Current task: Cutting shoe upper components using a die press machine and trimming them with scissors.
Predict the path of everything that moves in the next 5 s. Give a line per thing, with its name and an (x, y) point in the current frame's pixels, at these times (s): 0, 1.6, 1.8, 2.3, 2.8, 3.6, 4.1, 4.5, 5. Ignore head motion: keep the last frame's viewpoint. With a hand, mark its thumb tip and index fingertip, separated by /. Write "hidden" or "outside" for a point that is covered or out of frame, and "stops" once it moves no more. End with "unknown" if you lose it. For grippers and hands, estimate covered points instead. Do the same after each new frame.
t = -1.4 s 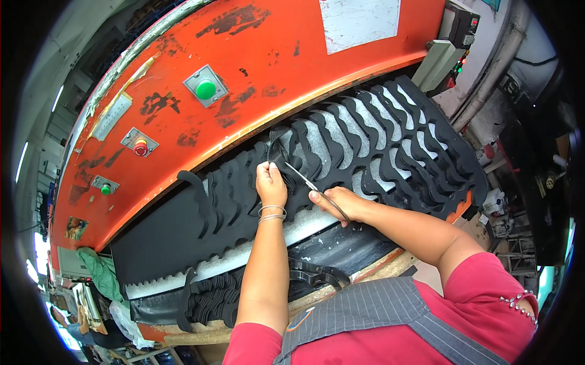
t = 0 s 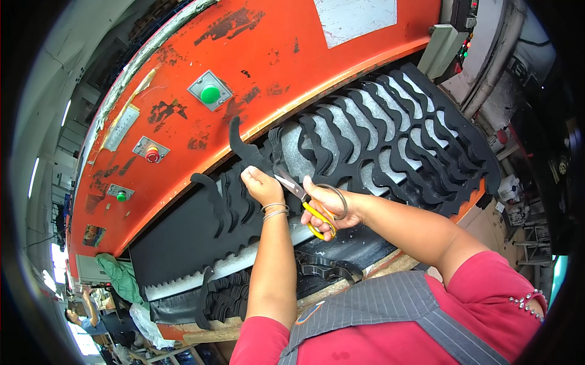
yellow-handled scissors: (304, 197) (289, 190) (289, 189) (289, 192) (296, 184) (336, 184) (333, 199) (326, 206) (315, 209)
wavy black fabric piece: (251, 155) (235, 175) (236, 177) (237, 178) (233, 187) (271, 167) (267, 171) (267, 172) (260, 184)
left hand: (250, 167)/(255, 169) (252, 172)/(259, 182) (252, 175)/(257, 181) (252, 175)/(259, 183) (247, 184)/(252, 185) (281, 181)/(281, 187) (274, 185)/(277, 192) (275, 188)/(278, 195) (270, 198)/(274, 205)
right hand: (307, 176)/(306, 224) (286, 182)/(294, 214) (284, 184)/(293, 217) (282, 189)/(292, 217) (289, 179)/(301, 208) (330, 174)/(350, 203) (329, 186)/(349, 218) (323, 190)/(338, 224) (315, 197)/(326, 224)

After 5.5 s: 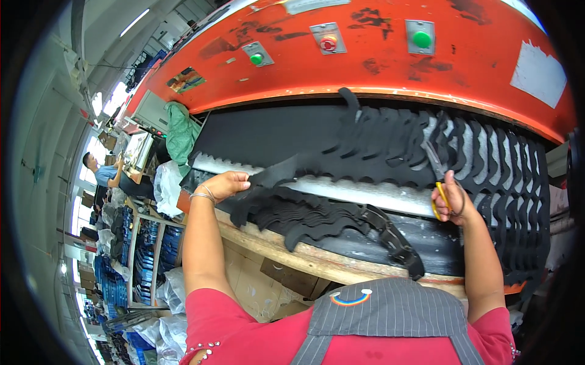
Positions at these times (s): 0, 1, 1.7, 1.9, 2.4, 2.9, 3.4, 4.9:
yellow-handled scissors: (440, 181) (438, 189) (440, 188) (441, 188) (409, 162) (409, 161) (412, 163) (393, 144)
wavy black fabric piece: hidden (405, 119) (405, 119) (400, 119) (401, 123) (404, 125) (393, 129) (393, 131)
left hand: (251, 186)/(250, 189) (405, 140)/(405, 129) (411, 141)/(403, 130) (404, 127)/(403, 128) (404, 122)/(398, 128) (409, 130)/(400, 125) (404, 118)/(401, 122) (393, 119)/(399, 118)
right hand: (452, 169)/(436, 198) (453, 187)/(426, 201) (449, 186)/(424, 204) (444, 185)/(425, 204) (413, 156)/(398, 183) (417, 152)/(397, 180) (418, 157)/(398, 187) (391, 136)/(382, 162)

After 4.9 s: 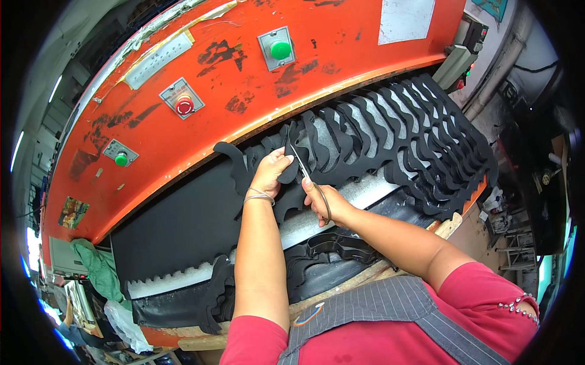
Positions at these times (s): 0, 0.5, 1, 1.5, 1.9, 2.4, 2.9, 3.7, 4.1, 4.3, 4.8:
yellow-handled scissors: (310, 182) (309, 180) (327, 178) (325, 171) (322, 168) (320, 166) (331, 169) (333, 138) (324, 134) (323, 142) (319, 202)
wavy black fabric piece: (292, 159) (292, 158) (299, 157) (300, 151) (298, 148) (298, 145) (294, 139) (297, 145) (295, 147) (271, 145) (261, 153)
left hand: (292, 156)/(297, 149) (293, 156)/(295, 145) (300, 148)/(301, 147) (304, 146)/(296, 143) (303, 145)/(293, 141) (302, 147)/(293, 142) (291, 142)/(295, 147) (294, 152)/(299, 158) (292, 155)/(296, 159) (275, 158)/(281, 162) (267, 163)/(274, 170)
right hand: (304, 178)/(309, 205) (304, 179)/(308, 204) (330, 170)/(325, 203) (326, 163)/(320, 198) (323, 160)/(315, 195) (319, 159)/(311, 189) (334, 151)/(323, 186) (318, 130)/(341, 158) (298, 127)/(327, 146) (318, 129)/(328, 162) (323, 179)/(319, 224)

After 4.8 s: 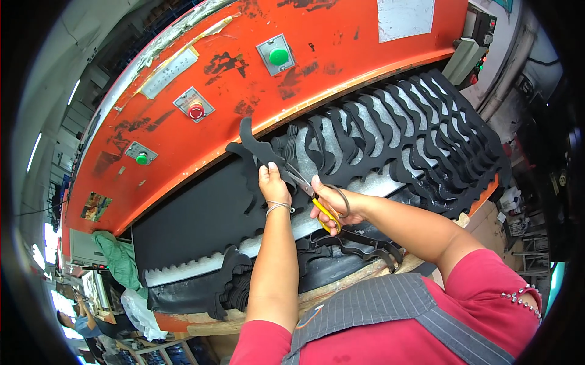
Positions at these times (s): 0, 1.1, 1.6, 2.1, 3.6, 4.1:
yellow-handled scissors: (314, 197) (300, 199) (320, 207) (317, 200) (319, 193) (301, 198)
wavy black fabric piece: (263, 152) (237, 179) (224, 287) (209, 265) stops
left hand: (271, 162)/(277, 168) (251, 183)/(257, 182) (215, 296)/(215, 289) (252, 179)/(239, 174) (294, 184)/(286, 171) (283, 179)/(276, 176)
right hand: (316, 176)/(315, 218) (302, 183)/(302, 214) (321, 191)/(325, 221) (319, 189)/(323, 219) (313, 191)/(325, 215) (298, 192)/(306, 219)

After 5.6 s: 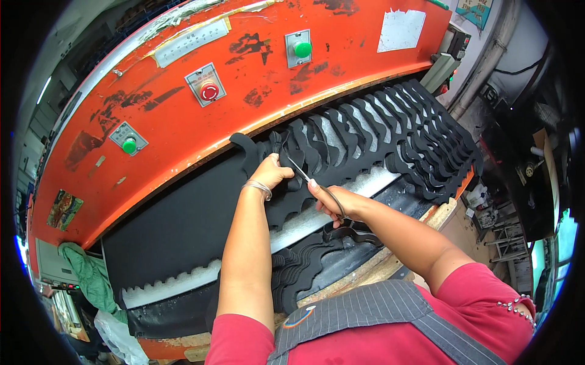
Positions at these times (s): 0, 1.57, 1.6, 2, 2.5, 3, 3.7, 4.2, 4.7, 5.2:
yellow-handled scissors: (312, 184) (302, 183) (301, 182) (298, 165) (314, 199) (299, 201) (283, 198) (282, 201) (297, 177) (313, 187)
wavy black fabric piece: (280, 151) (275, 153) (276, 152) (276, 149) (262, 152) (257, 149) (248, 154) (250, 156) (182, 166) (232, 288)
left hand: (291, 175)/(286, 164) (281, 159)/(279, 166) (281, 159)/(278, 167) (280, 157)/(280, 165) (266, 160)/(266, 166) (257, 163)/(262, 171) (250, 171)/(255, 175) (250, 171)/(257, 178) (195, 188)/(208, 191) (196, 294)/(190, 292)
right hand: (311, 180)/(321, 212) (310, 153)/(295, 196) (310, 154)/(294, 197) (301, 147)/(291, 182) (319, 183)/(314, 222) (311, 176)/(292, 224) (294, 173)/(276, 218) (297, 167)/(274, 217) (316, 152)/(286, 187) (331, 161)/(305, 201)

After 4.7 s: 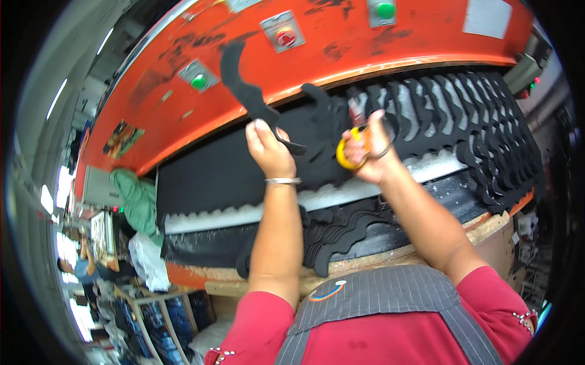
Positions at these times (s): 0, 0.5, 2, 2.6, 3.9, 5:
yellow-handled scissors: (360, 130) (373, 143) (391, 164) (374, 157) (366, 111) (363, 113)
wavy black fabric piece: (251, 98) (269, 225) hidden hidden hidden hidden
left hand: (260, 118)/(272, 123) (234, 222)/(229, 220) (353, 118)/(340, 126) (346, 115)/(327, 104) (338, 143)/(338, 113) (333, 149)/(323, 146)
right hand: (383, 110)/(348, 136) (396, 123)/(362, 154) (399, 148)/(380, 184) (382, 146)/(367, 180) (348, 127)/(356, 121) (344, 125)/(354, 120)

